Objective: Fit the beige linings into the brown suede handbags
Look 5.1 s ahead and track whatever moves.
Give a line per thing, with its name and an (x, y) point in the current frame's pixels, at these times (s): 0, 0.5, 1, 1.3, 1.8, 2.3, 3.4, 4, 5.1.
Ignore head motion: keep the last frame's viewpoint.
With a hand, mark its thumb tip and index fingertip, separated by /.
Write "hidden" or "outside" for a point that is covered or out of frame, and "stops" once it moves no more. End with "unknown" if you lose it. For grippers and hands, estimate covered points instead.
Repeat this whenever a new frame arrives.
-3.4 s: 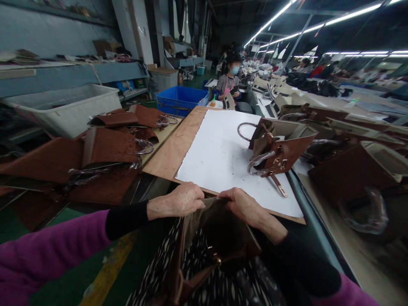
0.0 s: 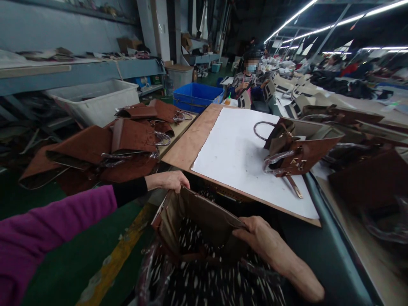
brown suede handbag with beige lining: (199, 231) (208, 239) (208, 238) (209, 239) (209, 238) (206, 237) (203, 236) stops
left hand: (176, 193)/(187, 196) (182, 197)/(192, 200) (182, 196)/(192, 198) (182, 197)/(192, 198) (184, 196)/(194, 197) (184, 197)/(195, 199) (184, 197)/(200, 198) (201, 200)/(201, 200) (197, 202)/(200, 205)
right hand: (236, 235)/(238, 243) (242, 230)/(245, 242) (239, 222)/(233, 220) (241, 222)/(234, 221) (241, 219)/(241, 207) (214, 209)/(211, 205) (210, 202)/(207, 203) (208, 200)/(206, 203) (216, 205)/(212, 208)

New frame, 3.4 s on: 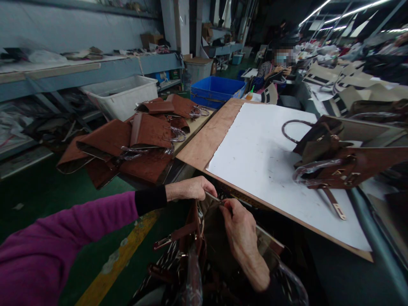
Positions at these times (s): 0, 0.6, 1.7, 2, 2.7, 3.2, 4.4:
left hand: (198, 200)/(215, 202) (216, 206)/(216, 205) (212, 207)/(215, 211) (218, 210)/(215, 211) (216, 206)/(213, 210) (214, 206)/(209, 209) (210, 197)/(213, 198)
right hand: (227, 209)/(222, 209) (224, 206)/(222, 210) (234, 214)/(228, 216) (232, 214)/(228, 217) (246, 222)/(241, 225) (260, 230)/(253, 233) (239, 216)/(238, 223)

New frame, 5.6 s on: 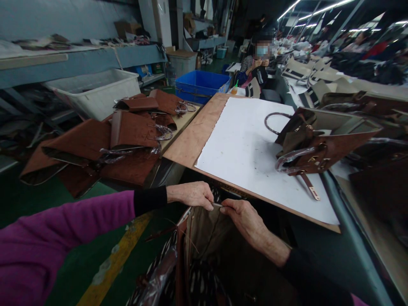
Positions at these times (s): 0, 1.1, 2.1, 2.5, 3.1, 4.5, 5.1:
brown suede handbag with beige lining: (217, 251) (235, 238) (231, 241) (229, 244) (234, 246) (217, 228) (217, 231)
left hand: (211, 210)/(203, 209) (208, 196)/(210, 193) (216, 203)/(214, 205) (216, 205)/(212, 209) (217, 197)/(209, 208) (207, 186)/(210, 187) (212, 191)/(216, 195)
right hand: (226, 209)/(221, 214) (237, 201)/(245, 206) (235, 206)/(236, 206) (224, 199)/(222, 203) (234, 210)/(225, 207) (236, 205)/(235, 209) (234, 204)/(236, 209)

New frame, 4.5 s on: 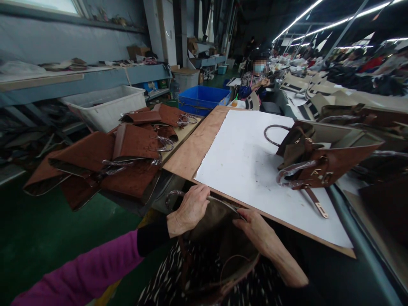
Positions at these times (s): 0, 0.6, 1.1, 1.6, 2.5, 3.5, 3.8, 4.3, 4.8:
brown suede handbag with beige lining: (215, 248) (215, 252) (213, 254) (217, 257) (215, 255) (216, 255) (215, 256) (217, 258) (218, 259)
left hand: (205, 200)/(208, 201) (210, 205)/(214, 210) (213, 207)/(218, 208) (224, 211)/(223, 217) (223, 206)/(222, 209) (222, 205)/(223, 209) (223, 205)/(223, 209) (225, 207)/(223, 211) (225, 208)/(230, 206)
right hand: (236, 222)/(235, 226) (234, 221)/(236, 227) (234, 219)/(237, 227) (236, 222)/(234, 223) (238, 218)/(237, 223) (238, 216)/(233, 218) (237, 216)/(234, 221) (239, 221)/(235, 224) (240, 225)/(235, 219)

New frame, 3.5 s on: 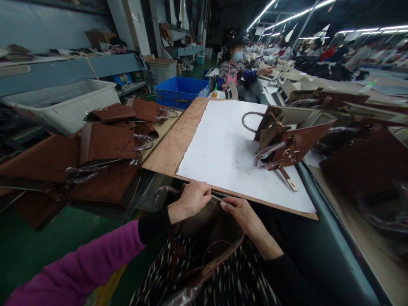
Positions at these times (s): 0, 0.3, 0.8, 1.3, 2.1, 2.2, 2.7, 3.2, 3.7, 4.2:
brown suede handbag with beige lining: (203, 245) (202, 245) (203, 248) (204, 248) (207, 249) (208, 249) (208, 252) (206, 254) (205, 258) (205, 258)
left hand: (206, 196)/(207, 200) (206, 196)/(207, 199) (208, 198)/(207, 201) (209, 199)/(212, 196) (196, 203)/(197, 202) (198, 203)/(200, 202) (200, 205)/(200, 208) (201, 208)/(201, 211) (201, 209)/(201, 211) (193, 209)/(195, 211)
right hand: (220, 204)/(217, 207) (220, 204)/(218, 209) (222, 208)/(219, 211) (223, 212)/(219, 207) (221, 206)/(218, 211) (222, 207)/(218, 212) (221, 209)/(217, 213) (213, 210)/(211, 218) (207, 211)/(204, 218) (203, 211)/(200, 217)

